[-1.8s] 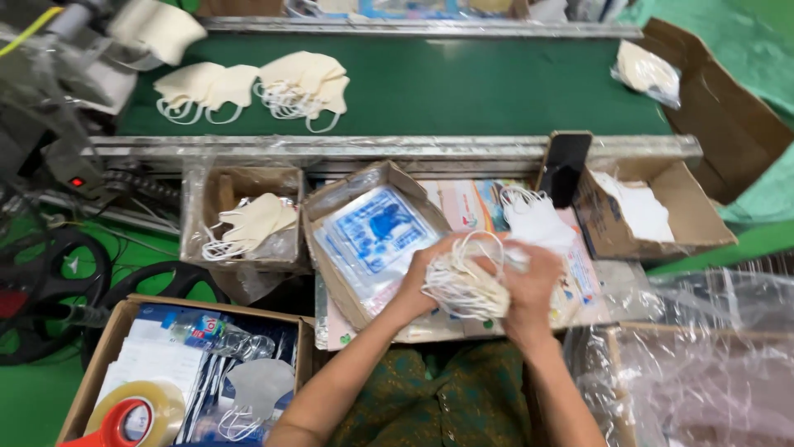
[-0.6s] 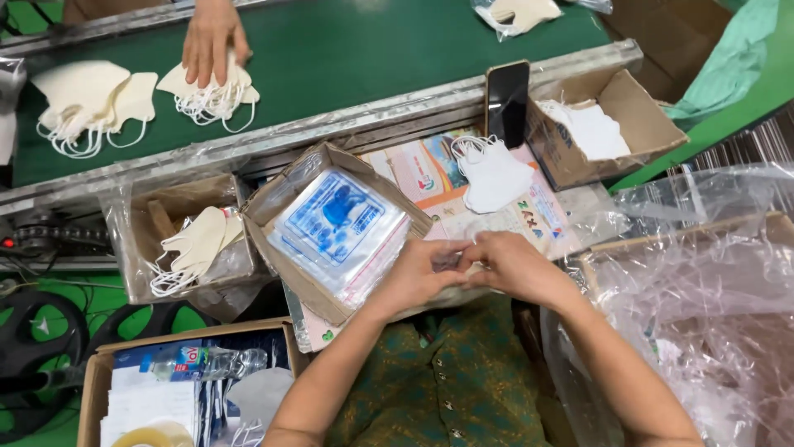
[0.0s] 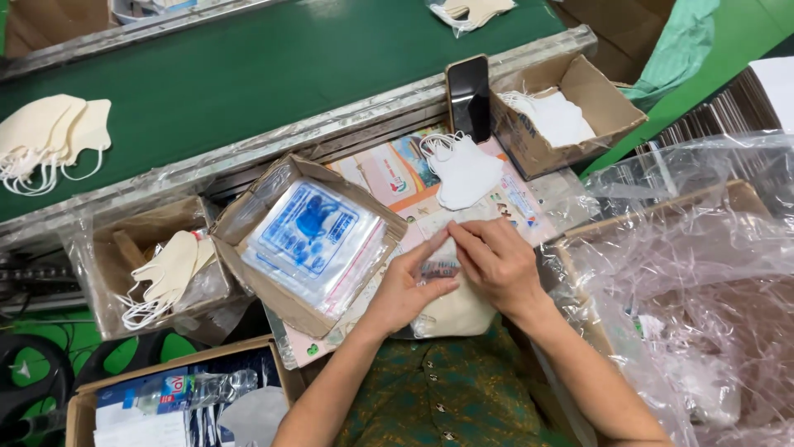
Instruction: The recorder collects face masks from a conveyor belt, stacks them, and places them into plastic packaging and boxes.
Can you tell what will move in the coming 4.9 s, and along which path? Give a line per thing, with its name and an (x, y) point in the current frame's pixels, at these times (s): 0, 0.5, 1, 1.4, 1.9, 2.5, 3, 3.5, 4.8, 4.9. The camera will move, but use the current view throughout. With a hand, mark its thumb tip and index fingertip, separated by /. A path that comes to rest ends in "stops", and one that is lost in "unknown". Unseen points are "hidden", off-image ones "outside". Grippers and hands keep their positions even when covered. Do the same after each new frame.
stack of cream face masks: (454, 305) (463, 306) (476, 291) (472, 296) (461, 267) (449, 28) stops
stack of cream face masks: (52, 134) (52, 134) (52, 134) (52, 134) (52, 134) (114, 75) (329, 141) (481, 214) (439, 261) (437, 266)
clear printed plastic bag: (452, 294) (460, 298) (471, 286) (466, 290) (458, 262) (459, 25) stops
left hand: (455, 285)/(450, 229) (468, 290)/(462, 228) (477, 270)/(469, 214) (428, 257)/(440, 223) (393, 213)/(382, 214) (204, 92)/(127, 57) (328, 158)/(330, 132) (377, 251)/(384, 227) (449, 280)/(398, 218) (450, 283)/(413, 221)
right hand: (458, 242)/(452, 223) (735, 250)/(720, 241) (642, 276)/(651, 244) (517, 258)/(496, 241) (482, 220)/(508, 221) (431, 161)/(425, 150) (418, 167)/(421, 112) (509, 204)/(506, 179) (441, 271)/(446, 235) (438, 277)/(434, 235)

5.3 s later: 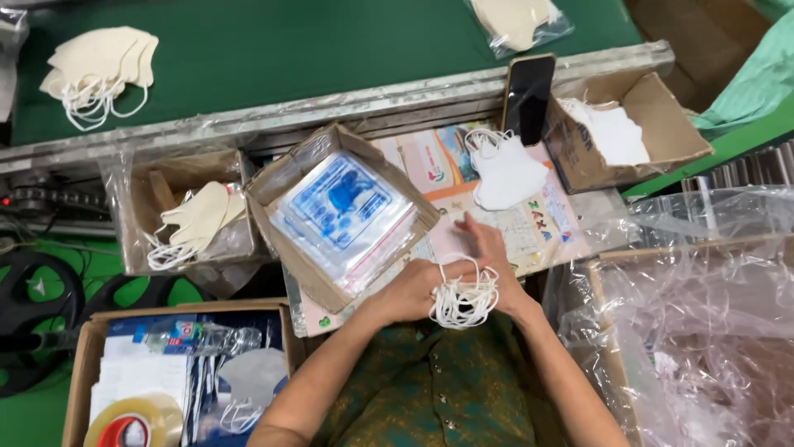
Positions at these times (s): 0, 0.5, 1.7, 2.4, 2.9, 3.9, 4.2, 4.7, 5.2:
stack of cream face masks: (463, 293) (487, 241) (600, 269) (573, 284) (555, 294) (533, 287) (538, 303) (498, 308) (472, 300)
clear printed plastic bag: (344, 209) (339, 204) (486, 230) (503, 255) (526, 282) (516, 281) (525, 296) (492, 303) (468, 298)
left hand: (464, 294)/(480, 260) (373, 211)/(371, 211) (477, 248)/(487, 211) (499, 279)/(514, 260) (513, 263)/(524, 219) (513, 270)/(515, 215) (522, 279)/(532, 228) (454, 264)/(478, 250) (411, 239)/(422, 242)
right hand: (450, 283)/(464, 226) (474, 253)/(480, 232) (535, 255)/(530, 233) (504, 288)/(510, 284) (599, 255)/(605, 244) (751, 345)/(764, 325) (609, 303)/(623, 262) (556, 285)/(539, 263) (551, 254)/(544, 263)

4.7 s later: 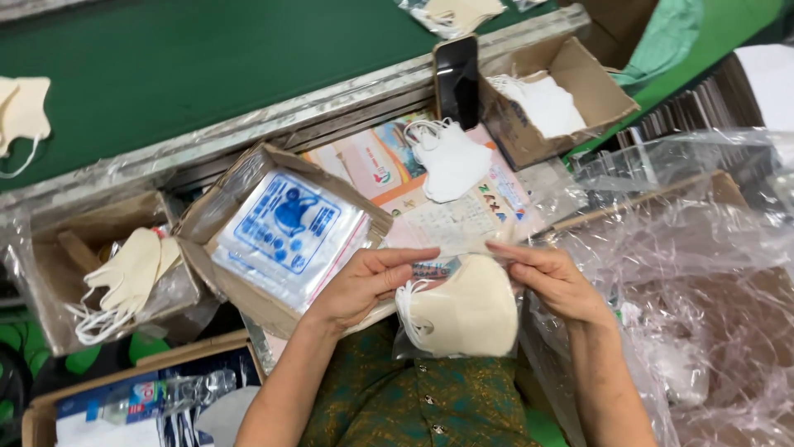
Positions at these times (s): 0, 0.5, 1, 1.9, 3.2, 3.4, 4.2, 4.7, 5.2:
stack of cream face masks: (462, 307) (442, 303) (380, 214) outside stops
stack of cream face masks: (21, 109) (21, 109) (21, 109) (21, 109) (418, 236) (414, 237) (422, 263) (423, 272) (445, 254)
clear printed plastic bag: (457, 300) (438, 301) (379, 207) outside stops
left hand: (413, 272)/(434, 253) (368, 253)/(379, 255) (308, 181)/(292, 163) (127, 75)/(45, 21) (412, 293)/(392, 252) (396, 280)/(392, 265) (428, 289)/(391, 223) (393, 294)/(393, 254) (305, 231)/(304, 229)
right hand: (514, 270)/(495, 251) (503, 242)/(498, 252) (409, 165)/(433, 163) (406, 177)/(399, 173) (421, 255)/(434, 215) (433, 270)/(474, 207) (422, 279)/(428, 236) (417, 301)/(412, 268) (427, 282)/(432, 252)

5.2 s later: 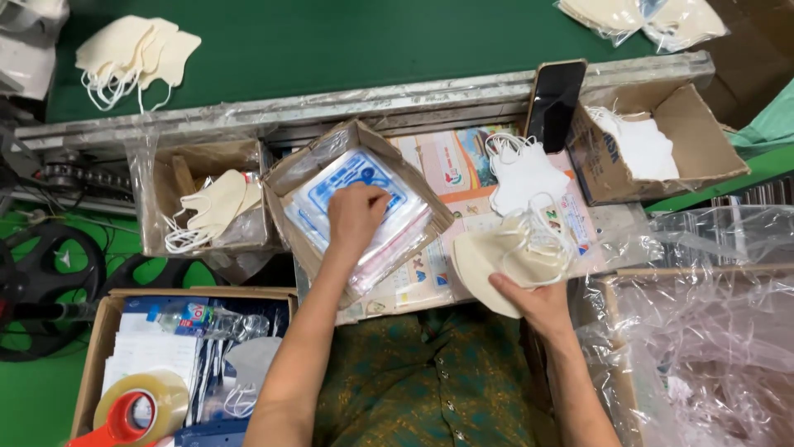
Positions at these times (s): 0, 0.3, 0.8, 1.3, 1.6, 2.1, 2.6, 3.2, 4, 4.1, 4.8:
stack of cream face masks: (509, 261) (469, 243) (495, 246) (514, 246) (504, 257) (497, 300) (509, 312) (507, 281) (504, 328) (504, 333) (494, 75)
clear printed plastic bag: (357, 199) (372, 203) (474, 250) (501, 247) (499, 256) (492, 288) (503, 296) (500, 273) (498, 321) (498, 328) (497, 70)
left hand: (388, 201)/(387, 199) (416, 213)/(413, 209) (486, 258)/(491, 221) (509, 282)/(521, 228) (511, 280)/(518, 251) (506, 286)/(519, 258) (514, 293)/(527, 229) (500, 266)/(489, 200) (465, 266)/(492, 255) (457, 265)/(479, 260) (314, 185)/(304, 169)
right hand: (494, 278)/(505, 251) (460, 255)/(469, 231) (521, 242)/(516, 222) (528, 272)/(526, 253) (520, 275)/(522, 259) (514, 285)/(513, 269) (537, 241)/(542, 224) outside (577, 305)/(558, 281) (583, 311)/(564, 302) (534, 118)/(541, 104)

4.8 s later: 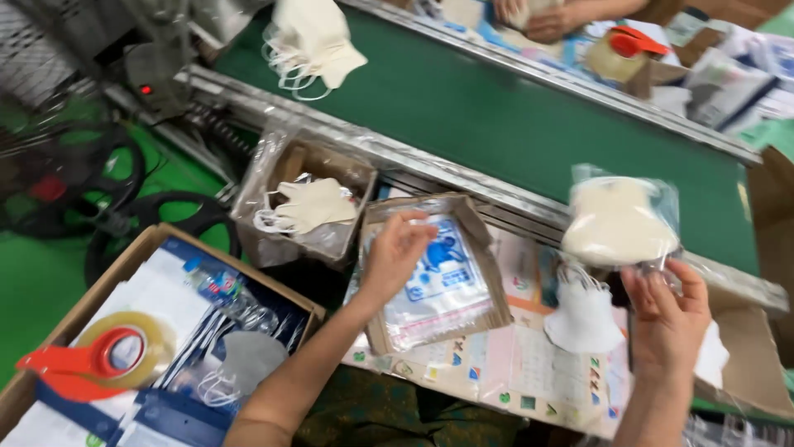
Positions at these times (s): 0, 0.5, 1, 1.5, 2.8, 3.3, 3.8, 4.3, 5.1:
stack of cream face masks: (620, 221) (691, 218) stops
stack of cream face masks: (313, 37) (313, 37) (313, 37) (313, 37) (391, 66) (492, 248) (591, 442) (518, 331) (507, 372)
clear printed plastic bag: (623, 217) (695, 222) stops
single cream face mask: (316, 202) (316, 202) (322, 202) (315, 177) hidden hidden hidden hidden hidden
left hand: (426, 237)/(424, 219) (361, 225)/(351, 197) (317, 220)/(318, 203) (299, 177)/(300, 166) (414, 100)/(397, 55) (490, 252)/(500, 244) (491, 319)/(501, 303) (517, 370)/(521, 352) (525, 419)/(527, 338)
right hand: (648, 280)/(662, 272) (540, 338)/(535, 326) (534, 354)/(528, 343) (534, 362)/(529, 350) (513, 347)/(510, 341) (586, 332)/(601, 296) (619, 399)/(632, 380) (583, 394)/(630, 379) (505, 403)/(528, 370)

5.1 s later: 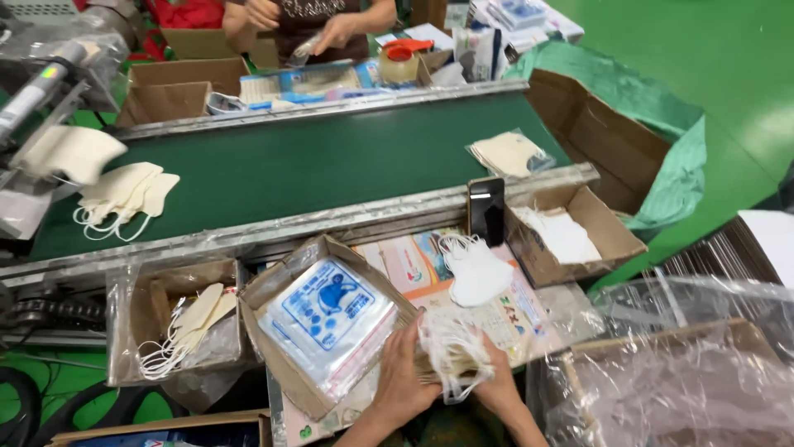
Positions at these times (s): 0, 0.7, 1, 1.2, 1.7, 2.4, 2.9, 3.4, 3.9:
stack of cream face masks: (452, 350) (442, 351) (471, 335) (470, 347) (464, 326) (486, 345) (473, 387) (467, 419) (477, 403)
clear printed plastic bag: (329, 313) (329, 313) (325, 302) (321, 302) (382, 322) (478, 343) (475, 380) (469, 411) (476, 389)
left hand: (458, 377)/(421, 312) (434, 362)/(436, 330) (359, 311)/(358, 313) (356, 296)/(351, 298) (399, 320)/(396, 309) (466, 364)/(459, 300) (476, 383)/(480, 361) (475, 390)/(482, 371) (470, 377)/(471, 324)
right hand: (446, 376)/(451, 336) (443, 393)/(436, 375) (460, 355)/(467, 337) (458, 364)/(464, 344) (449, 343)/(455, 325) (501, 381)/(513, 362) (478, 377)/(477, 366) (486, 396)/(489, 382) (504, 348)/(504, 335)

